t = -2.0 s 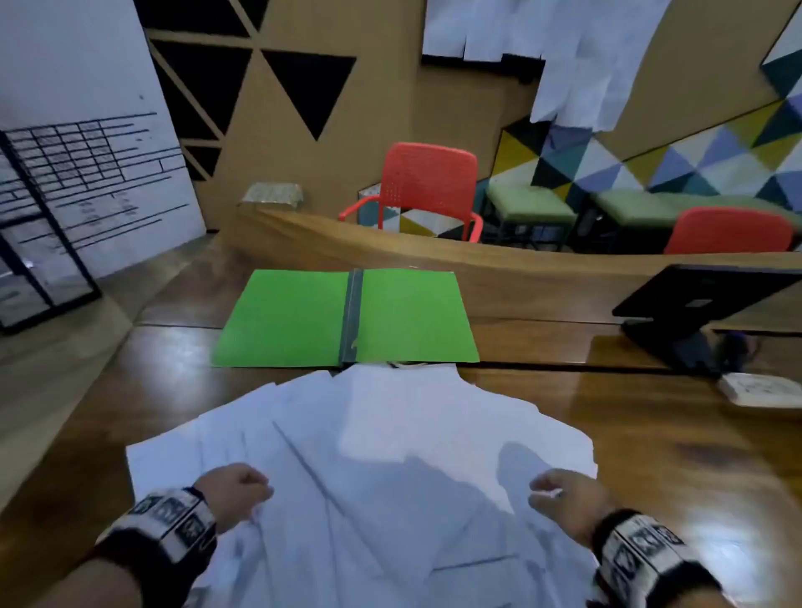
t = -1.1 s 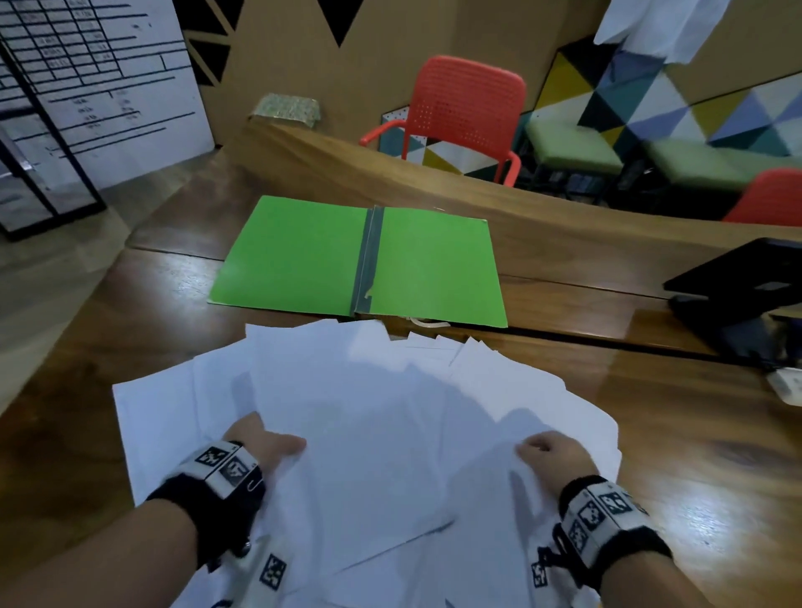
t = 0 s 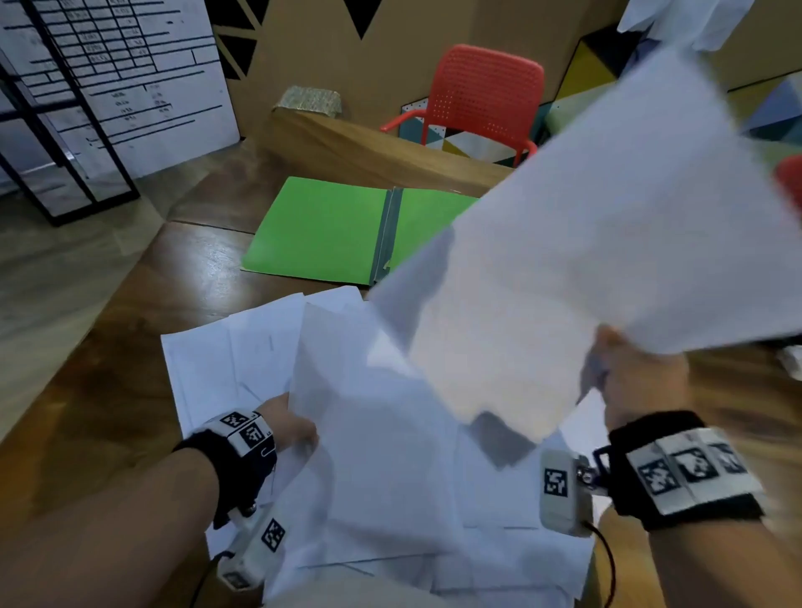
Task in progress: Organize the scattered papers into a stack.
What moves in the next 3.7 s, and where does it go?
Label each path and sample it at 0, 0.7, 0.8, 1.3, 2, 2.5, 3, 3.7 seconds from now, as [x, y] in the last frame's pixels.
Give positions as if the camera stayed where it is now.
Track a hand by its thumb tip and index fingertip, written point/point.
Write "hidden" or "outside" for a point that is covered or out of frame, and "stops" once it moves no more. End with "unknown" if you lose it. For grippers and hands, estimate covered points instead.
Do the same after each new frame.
white paper sheets: [395, 426] [408, 437] [407, 437] [421, 421] [406, 429] [400, 431] [412, 433] [404, 429]
left hand: [323, 443]/[316, 422] [342, 433]/[335, 431] [344, 434]/[337, 429] [334, 422]/[326, 417] [376, 407]/[342, 397] [315, 427]/[299, 418] [342, 425]/[324, 408] [342, 425]/[322, 409]
right hand: [591, 330]/[608, 344] [508, 442]/[516, 452] [527, 438]/[533, 448] [641, 427]/[640, 423] [479, 464]/[484, 454] [561, 466]/[607, 465] [556, 454]/[559, 464] [595, 430]/[607, 428]

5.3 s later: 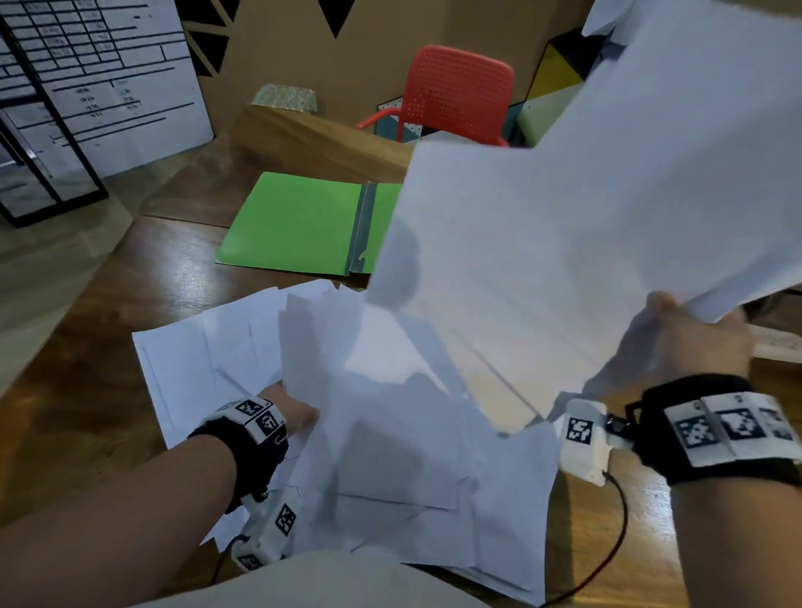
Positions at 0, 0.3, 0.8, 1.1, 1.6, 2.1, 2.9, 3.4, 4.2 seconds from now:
left hand: [315, 414]/[305, 402] [306, 348]/[289, 384] [317, 383]/[296, 390] [317, 404]/[294, 399] [316, 410]/[294, 401] [322, 391]/[301, 398] [329, 385]/[310, 387] [334, 397]/[326, 386] [339, 397]/[327, 388]
right hand: [655, 291]/[661, 293] [521, 397]/[528, 399] [484, 392]/[519, 359] [485, 394]/[525, 335] [470, 413]/[496, 416] [494, 413]/[491, 424] [487, 362]/[483, 361] [473, 381]/[476, 366] [511, 406]/[520, 411]

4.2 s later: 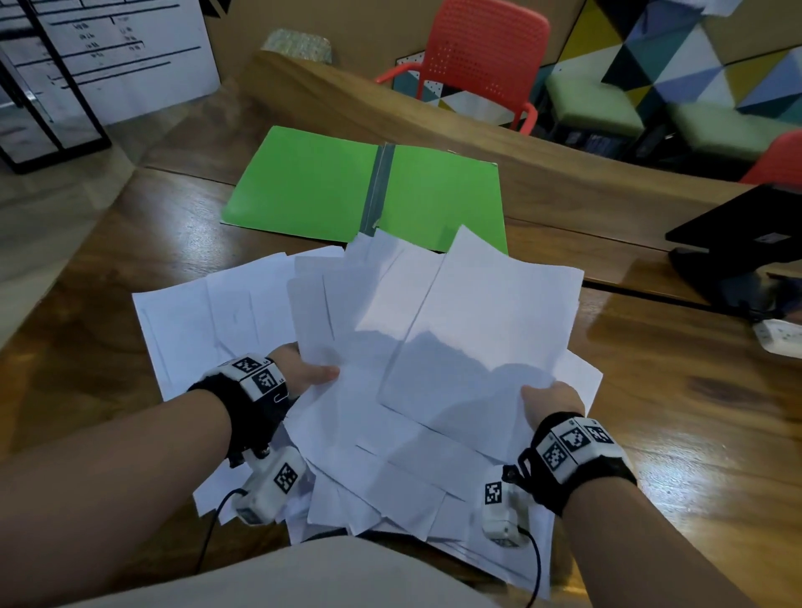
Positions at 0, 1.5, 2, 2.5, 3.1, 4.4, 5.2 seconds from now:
left hand: [348, 374]/[334, 363] [376, 382]/[346, 363] [338, 377]/[323, 349] [319, 390]/[322, 372] [349, 381]/[326, 363] [338, 378]/[321, 369] [333, 371]/[307, 360]
right hand: [526, 393]/[534, 397] [528, 402]/[558, 407] [579, 382]/[589, 396] [656, 286]/[663, 286] [534, 391]/[579, 391] [580, 290]/[594, 289] [528, 378]/[543, 391]

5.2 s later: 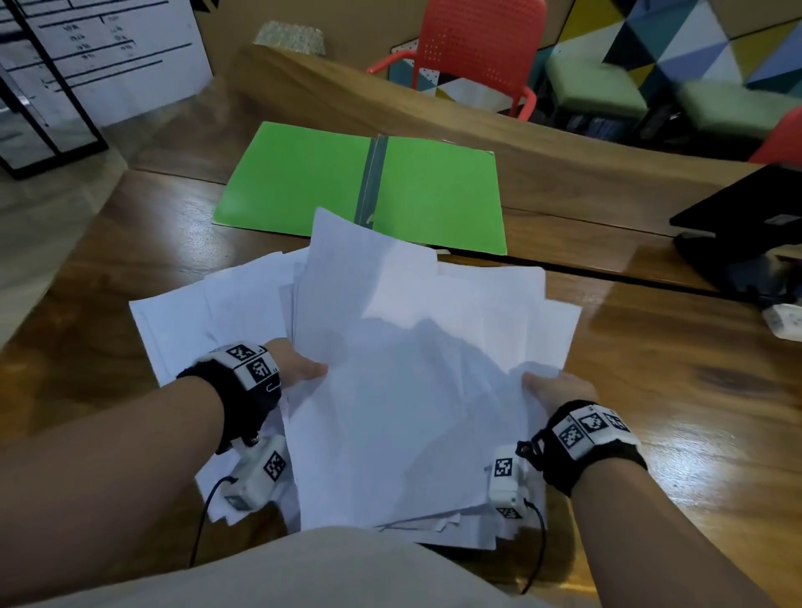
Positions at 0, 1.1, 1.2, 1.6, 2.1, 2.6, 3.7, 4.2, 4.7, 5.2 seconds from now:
white paper sheets: [395, 382] [404, 396] [406, 394] [403, 398] [421, 355] [417, 395] [402, 356] [417, 392] [409, 387] [398, 393]
left hand: [329, 371]/[303, 360] [348, 381]/[339, 384] [348, 378]/[339, 389] [372, 343]/[330, 353] [381, 369]/[371, 363] [298, 348]/[255, 340] [280, 199]/[261, 211] [378, 364]/[356, 353] [252, 337]/[227, 296] [309, 344]/[275, 311]
right hand: [528, 372]/[544, 385] [714, 267]/[735, 277] [724, 259]/[734, 267] [494, 389]/[508, 384] [474, 386]/[485, 388] [484, 413]/[496, 414] [481, 409]/[500, 414] [484, 403]/[499, 408] [491, 409]/[497, 408] [447, 402]/[464, 384]

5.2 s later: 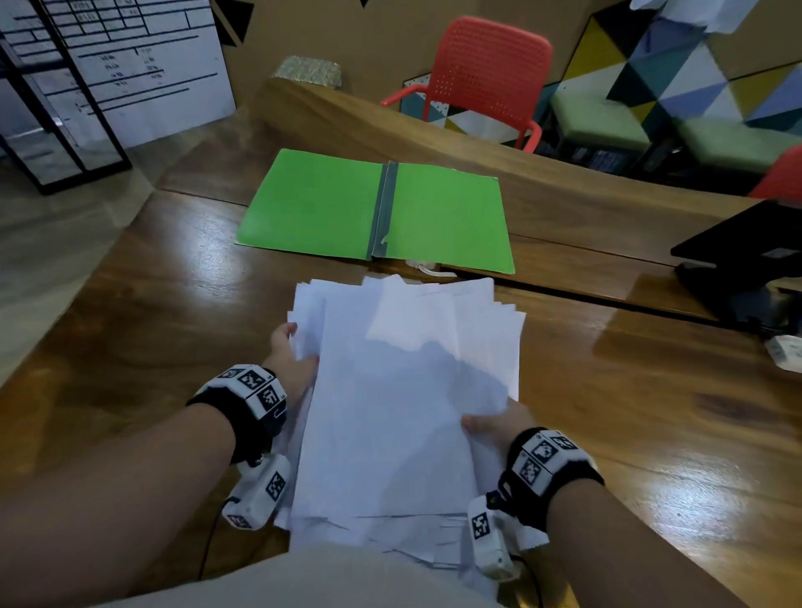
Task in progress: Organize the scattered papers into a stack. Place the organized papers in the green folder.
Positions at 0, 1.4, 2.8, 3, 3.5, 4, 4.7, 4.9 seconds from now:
white paper sheets: [403, 411] [401, 395] [464, 244] [470, 195] [485, 187] [455, 275] [436, 270] [433, 276]
left hand: [319, 360]/[288, 327] [336, 364]/[320, 364] [388, 288]/[381, 282] [402, 245]/[401, 249] [409, 211]/[393, 194] [374, 310]/[360, 276] [377, 282]/[361, 245] [372, 295]/[356, 266]
right hand: [452, 421]/[468, 405] [476, 406]/[481, 413] [501, 309]/[525, 319] [518, 264]/[534, 272] [525, 257]/[559, 237] [512, 325]/[539, 277] [512, 290]/[534, 244] [511, 294]/[516, 264]

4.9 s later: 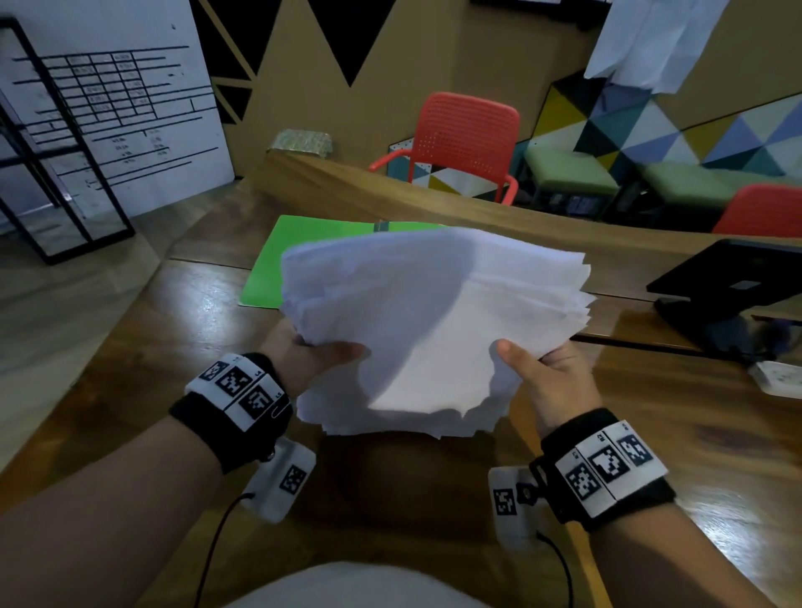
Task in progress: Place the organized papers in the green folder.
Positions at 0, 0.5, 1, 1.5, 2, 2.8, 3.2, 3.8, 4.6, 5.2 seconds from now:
white paper sheets: [426, 330] [439, 298] [431, 361] [437, 343] [441, 340] [444, 348] [438, 341] [437, 333] [430, 335] [435, 369]
left hand: [372, 350]/[356, 324] [388, 303]/[369, 268] [380, 334]/[376, 296] [390, 272]/[375, 242] [391, 249]/[385, 245] [412, 323]/[385, 295] [376, 246]/[385, 255] [377, 247]/[370, 234] [402, 269]/[375, 273] [369, 270]/[381, 277]
right hand: [496, 343]/[499, 315] [484, 310]/[517, 277] [513, 359]/[508, 296] [537, 300]/[556, 268] [564, 275]/[570, 272] [522, 332]/[534, 300] [559, 279]/[557, 279] [540, 273]/[539, 272] [483, 322]/[513, 293] [546, 290]/[551, 306]

